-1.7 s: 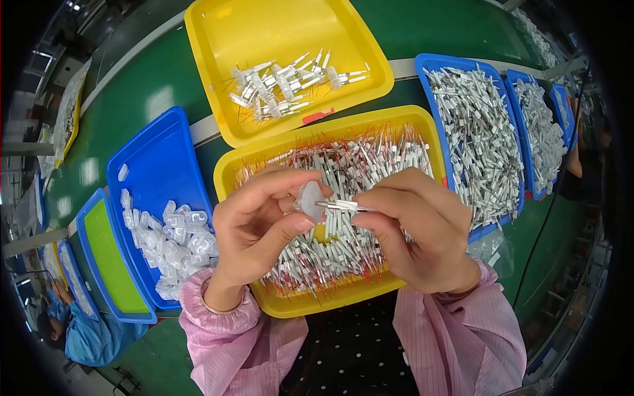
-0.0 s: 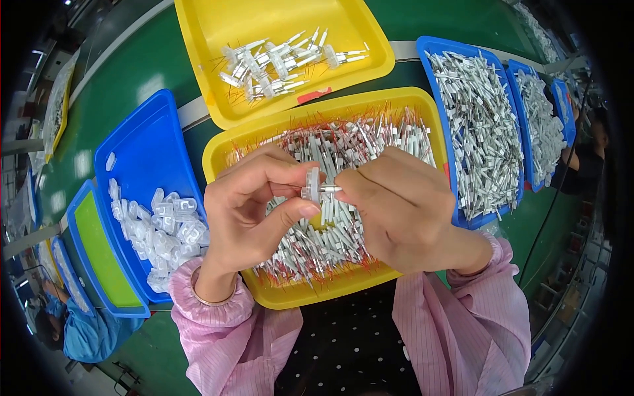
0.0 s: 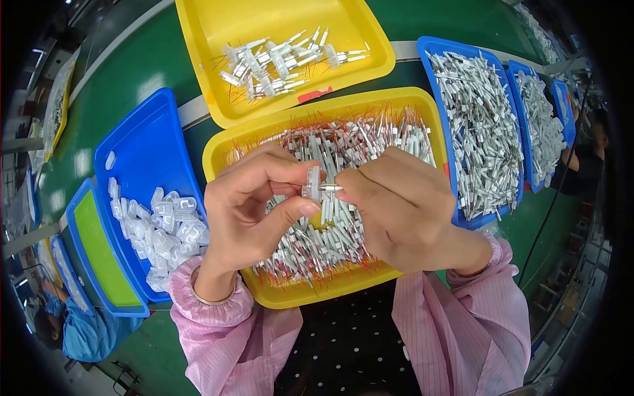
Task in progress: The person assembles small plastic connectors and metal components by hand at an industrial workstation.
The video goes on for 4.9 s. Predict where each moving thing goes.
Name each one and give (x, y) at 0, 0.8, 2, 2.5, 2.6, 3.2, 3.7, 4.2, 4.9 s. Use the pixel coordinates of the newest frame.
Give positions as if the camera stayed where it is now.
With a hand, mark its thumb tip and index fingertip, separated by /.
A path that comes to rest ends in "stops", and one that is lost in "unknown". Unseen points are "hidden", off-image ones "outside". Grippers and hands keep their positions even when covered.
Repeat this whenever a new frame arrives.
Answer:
translucent plastic connector cap: (313, 185) (271, 140) (290, 181) (290, 181) (290, 180) (296, 188) (297, 184) (241, 66) hidden
white ceramic electrode with dark wire: (332, 187) (318, 127) (343, 195) (345, 195) (343, 193) (350, 198) (354, 183) (269, 49) hidden
white ceramic electrode with red wire: hidden hidden (384, 231) (375, 236) (365, 253) (391, 201) (355, 207) (271, 58) hidden
left hand: (315, 206)/(315, 171) (271, 156)/(268, 127) (283, 205)/(297, 154) (286, 203)/(296, 154) (287, 203)/(296, 154) (301, 211)/(300, 168) (304, 207)/(294, 170) (251, 74)/(249, 73) (154, 192)/(150, 185)
right hand: (355, 190)/(344, 179) (360, 245)/(359, 237) (382, 232)/(400, 217) (372, 243)/(396, 231) (362, 250)/(382, 241) (352, 210)/(357, 189) (332, 197)/(338, 190) (464, 135)/(471, 101) (495, 125)/(492, 115)

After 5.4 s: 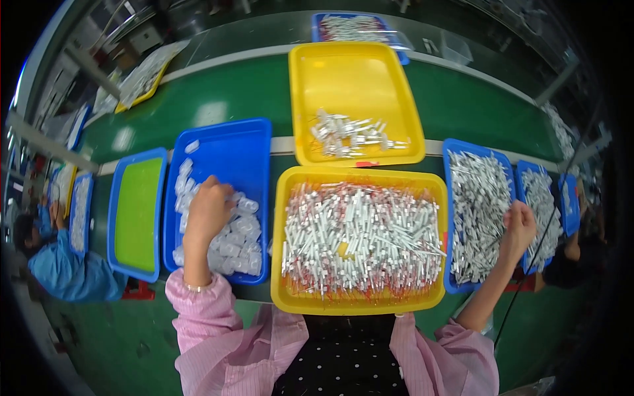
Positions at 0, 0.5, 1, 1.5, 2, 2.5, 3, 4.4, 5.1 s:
translucent plastic connector cap: hidden (306, 167) (345, 185) (346, 200) (344, 202) (344, 207) (352, 210) (337, 183) (333, 183)
white ceramic electrode with dark wire: hidden (432, 197) (391, 197) (397, 207) (392, 212) (378, 217) (381, 216) (365, 185) (346, 187)
left hand: (229, 205)/(231, 196) (300, 176)/(303, 156) (333, 183)/(344, 163) (340, 210)/(349, 175) (340, 212)/(346, 185) (339, 215)/(350, 194) (348, 220)/(359, 192) (334, 187)/(335, 172) (329, 187)/(342, 174)
right hand: (516, 202)/(514, 202) (440, 207)/(439, 194) (392, 204)/(389, 193) (397, 210)/(399, 202) (395, 215)/(398, 206) (389, 225)/(395, 216) (381, 220)/(385, 211) (382, 259)/(385, 257) (380, 228)/(378, 216)

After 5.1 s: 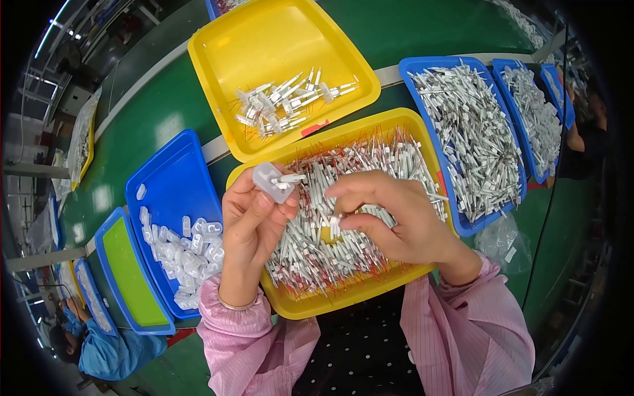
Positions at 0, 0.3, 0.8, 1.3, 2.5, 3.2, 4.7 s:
translucent plastic connector cap: (271, 182) (280, 186) (280, 189) (284, 194) (305, 198) (282, 118) hidden
white ceramic electrode with dark wire: (290, 179) (303, 184) (308, 190) (326, 199) (347, 194) (309, 100) hidden
white ceramic electrode with red wire: (337, 221) (339, 201) (336, 200) (336, 206) (352, 204) (312, 107) hidden
left hand: (266, 193)/(280, 164) (268, 196)/(285, 167) (270, 203)/(286, 171) (280, 210)/(285, 176) (311, 215)/(305, 193) (291, 130)/(287, 120) (346, 227)/(345, 208)
right hand: (352, 216)/(341, 206) (354, 203)/(351, 192) (358, 213)/(354, 196) (359, 220)/(353, 208) (338, 210)/(341, 201) (434, 143)/(434, 117) (396, 181)/(398, 175)

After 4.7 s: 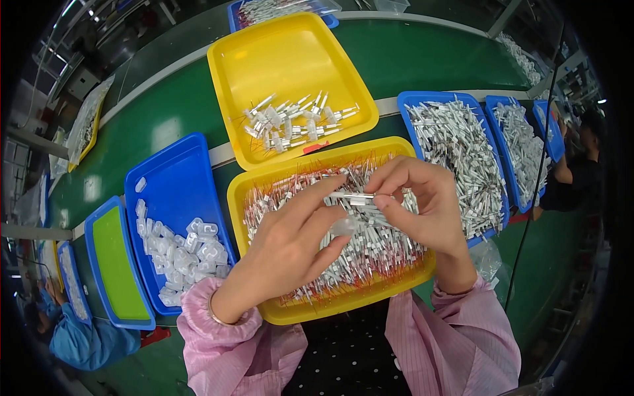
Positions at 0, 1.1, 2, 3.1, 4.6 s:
translucent plastic connector cap: (344, 228) (303, 199) (305, 203) (310, 206) (319, 198)
white ceramic electrode with dark wire: (359, 196) (368, 203) (367, 212) (357, 218) (331, 200)
left hand: (338, 233)/(339, 215) (287, 202)/(310, 178) (303, 217)/(309, 186) (310, 221)/(314, 188) (320, 214)/(316, 193)
right hand: (384, 196)/(386, 191) (361, 207)/(358, 198) (362, 217)/(361, 210) (357, 218)/(354, 208) (341, 203)/(342, 203)

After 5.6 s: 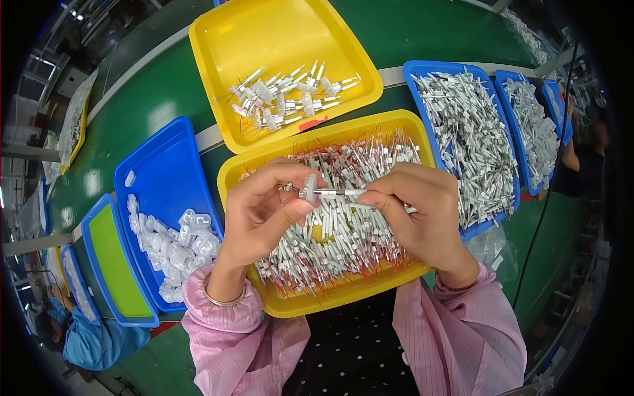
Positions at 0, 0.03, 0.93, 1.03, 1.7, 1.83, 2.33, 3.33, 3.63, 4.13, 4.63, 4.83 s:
translucent plastic connector cap: (310, 190) (310, 190) (303, 213) (310, 218) (311, 232) (309, 229) (307, 226) (300, 181) (266, 151) (280, 167) (292, 185) (294, 185)
white ceramic electrode with dark wire: (345, 193) (345, 194) (344, 218) (351, 222) (356, 238) (355, 236) (350, 230) (335, 182) (293, 139) (308, 155) (322, 182) (326, 183)
white ceramic electrode with red wire: hidden hidden hidden hidden hidden hidden hidden hidden hidden (378, 205) (385, 184) (384, 189)
left hand: (308, 205)/(314, 174) (309, 206)/(315, 174) (326, 224)/(323, 217) (328, 227)/(326, 221) (325, 241)/(324, 234) (328, 240)/(329, 233) (330, 236)/(332, 225) (302, 195)/(307, 166) (264, 152)/(270, 137) (279, 177)/(289, 149) (286, 199)/(301, 164) (287, 199)/(301, 166)
right hand: (372, 197)/(374, 194) (373, 197)/(374, 196) (373, 220)/(365, 214) (377, 223)/(370, 220) (388, 239)/(385, 235) (380, 241)/(380, 237) (367, 235)/(366, 227) (364, 202)/(361, 195) (350, 232)/(350, 225) (368, 217)/(369, 207) (377, 196)/(380, 176) (375, 199)/(378, 181)

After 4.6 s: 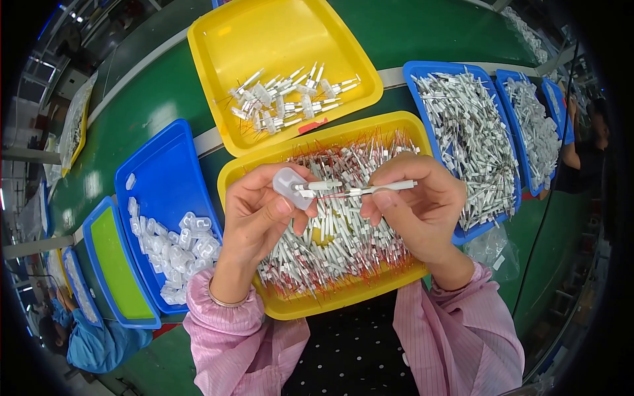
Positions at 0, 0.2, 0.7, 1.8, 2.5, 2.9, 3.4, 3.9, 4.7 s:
translucent plastic connector cap: (291, 188) (293, 189) (296, 192) (302, 135) hidden hidden hidden hidden hidden
white ceramic electrode with dark wire: (321, 185) (325, 186) (332, 192) (333, 122) hidden hidden hidden hidden hidden
white ceramic electrode with red wire: (384, 187) (383, 192) (368, 216) (335, 134) hidden hidden hidden hidden hidden
translucent plastic connector cap: hidden hidden hidden hidden hidden hidden (222, 160) (296, 170) (312, 195)
white ceramic electrode with dark wire: hidden hidden hidden hidden hidden (494, 112) (466, 130) (332, 179) (388, 168)
left hand: (285, 202)/(300, 167) (286, 203)/(300, 169) (295, 206)/(303, 173) (302, 148)/(301, 133) (152, 206)/(152, 201) (166, 219)/(160, 218) (210, 165)/(216, 168) (284, 175)/(297, 144) (300, 207)/(314, 165)
right hand: (376, 199)/(378, 179) (374, 202)/(377, 184) (362, 217)/(370, 202) (380, 179)/(378, 149) (475, 139)/(476, 138) (490, 120)/(502, 108) (463, 136)/(473, 123) (347, 182)/(327, 171) (368, 189)/(366, 167)

